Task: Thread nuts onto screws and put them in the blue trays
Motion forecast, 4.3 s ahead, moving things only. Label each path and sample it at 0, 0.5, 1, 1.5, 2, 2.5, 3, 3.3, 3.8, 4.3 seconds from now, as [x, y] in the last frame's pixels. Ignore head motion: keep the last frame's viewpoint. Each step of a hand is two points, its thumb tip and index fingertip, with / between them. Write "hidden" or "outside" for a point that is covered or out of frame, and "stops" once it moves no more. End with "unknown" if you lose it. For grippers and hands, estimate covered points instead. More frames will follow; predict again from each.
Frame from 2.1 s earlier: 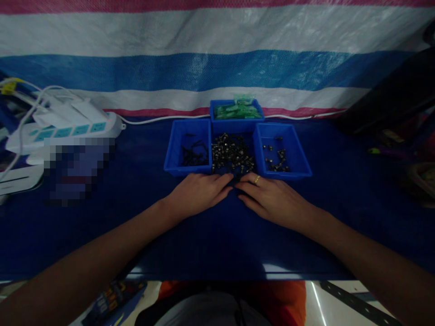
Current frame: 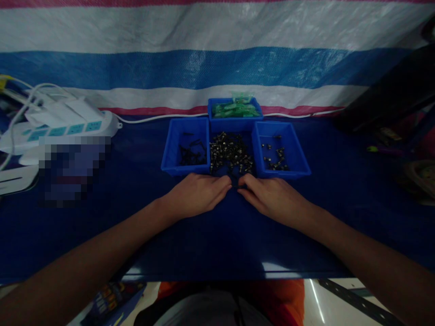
left hand: [229, 190]/[224, 189] [230, 191]/[222, 191] [230, 191]/[221, 193] [230, 193]/[220, 193] [231, 196]/[230, 191] [229, 199]/[230, 196] [228, 197]/[229, 193] [232, 198]/[230, 196] [231, 199]/[227, 195] [234, 200]/[233, 193]
right hand: [243, 192]/[242, 189] [243, 192]/[240, 188] [241, 195]/[238, 186] [240, 195]/[238, 184] [239, 196]/[244, 199] [238, 198]/[245, 200] [237, 205]/[240, 200] [238, 199]/[245, 202] [241, 196]/[245, 198] [241, 195]/[244, 198]

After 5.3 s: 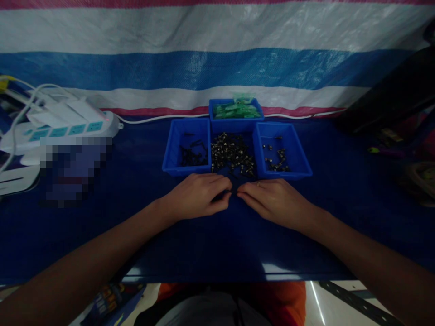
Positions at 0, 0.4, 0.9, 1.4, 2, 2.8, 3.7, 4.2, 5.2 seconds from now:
left hand: [228, 196]/[227, 196] [231, 196]/[236, 192] [229, 195]/[231, 192] [231, 196]/[231, 191] [229, 194]/[229, 190] [231, 198]/[226, 198] [231, 197]/[228, 196] [231, 197]/[223, 196] [232, 201]/[226, 200]

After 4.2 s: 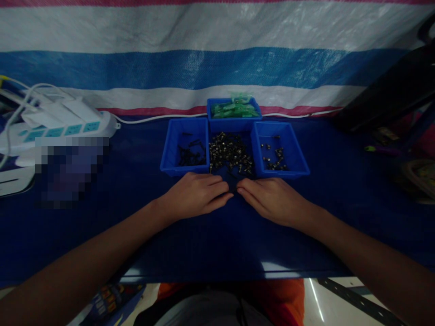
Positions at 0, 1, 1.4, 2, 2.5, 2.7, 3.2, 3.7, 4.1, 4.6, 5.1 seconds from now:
left hand: [229, 197]/[221, 195] [230, 201]/[224, 199] [231, 200]/[232, 195] [228, 198]/[229, 195] [196, 156]/[190, 158] [201, 160]/[194, 165] [208, 169]/[197, 176] [217, 196]/[218, 193] [225, 197]/[221, 193] [225, 199]/[225, 194] [228, 202]/[224, 199]
right hand: [241, 193]/[241, 194] [240, 201]/[240, 197] [239, 201]/[243, 202] [240, 203]/[241, 197] [236, 199]/[231, 181] [238, 199]/[230, 182] [240, 197]/[233, 190] [240, 197]/[236, 193] [241, 201]/[235, 200] [241, 203]/[236, 203] [241, 200]/[239, 199]

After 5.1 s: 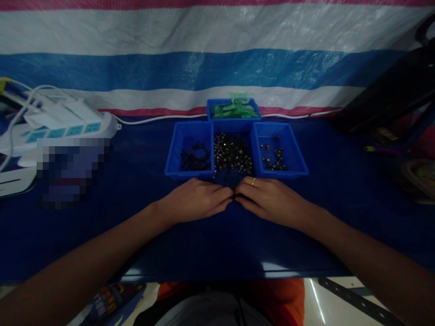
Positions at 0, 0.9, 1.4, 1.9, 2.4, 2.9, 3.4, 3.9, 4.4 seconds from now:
right hand: [240, 200]/[239, 199] [240, 198]/[241, 200] [235, 212]/[242, 202] [240, 200]/[241, 199] [239, 196]/[238, 191] [239, 196]/[237, 195] [240, 197]/[239, 191] [240, 195]/[240, 192] [242, 193]/[236, 190]

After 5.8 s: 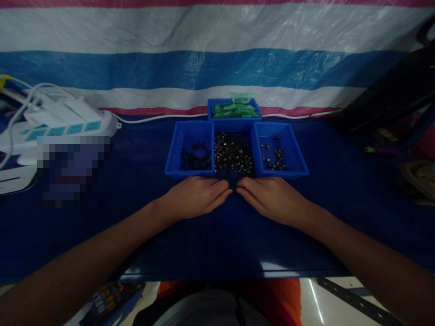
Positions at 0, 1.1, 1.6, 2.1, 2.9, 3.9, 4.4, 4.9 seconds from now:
left hand: [229, 194]/[221, 194] [229, 199]/[234, 193] [226, 203]/[224, 202] [229, 201]/[229, 198] [233, 201]/[233, 195] [230, 200]/[226, 198] [229, 200]/[224, 198] [233, 201]/[227, 196]
right hand: [240, 192]/[242, 193] [238, 197]/[245, 201] [239, 198]/[241, 197] [237, 203]/[245, 203] [242, 196]/[245, 199] [240, 199]/[246, 202] [241, 199]/[243, 201] [240, 195]/[243, 197]

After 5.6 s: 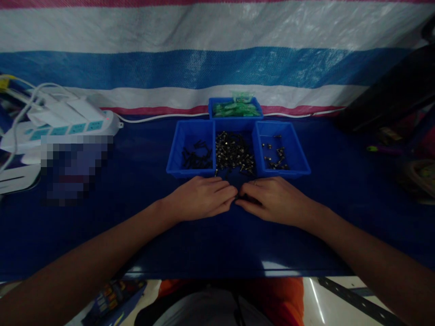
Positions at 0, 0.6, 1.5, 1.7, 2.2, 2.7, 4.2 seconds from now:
left hand: [232, 200]/[230, 197] [231, 197]/[227, 194] [234, 200]/[231, 196] [232, 197]/[226, 194] [231, 199]/[227, 197] [233, 196]/[231, 191] [202, 157]/[200, 158]
right hand: [240, 203]/[246, 201] [242, 196]/[243, 194] [243, 196]/[245, 197] [244, 193]/[244, 190] [239, 205]/[238, 195] [242, 195]/[242, 196] [232, 204]/[223, 184]

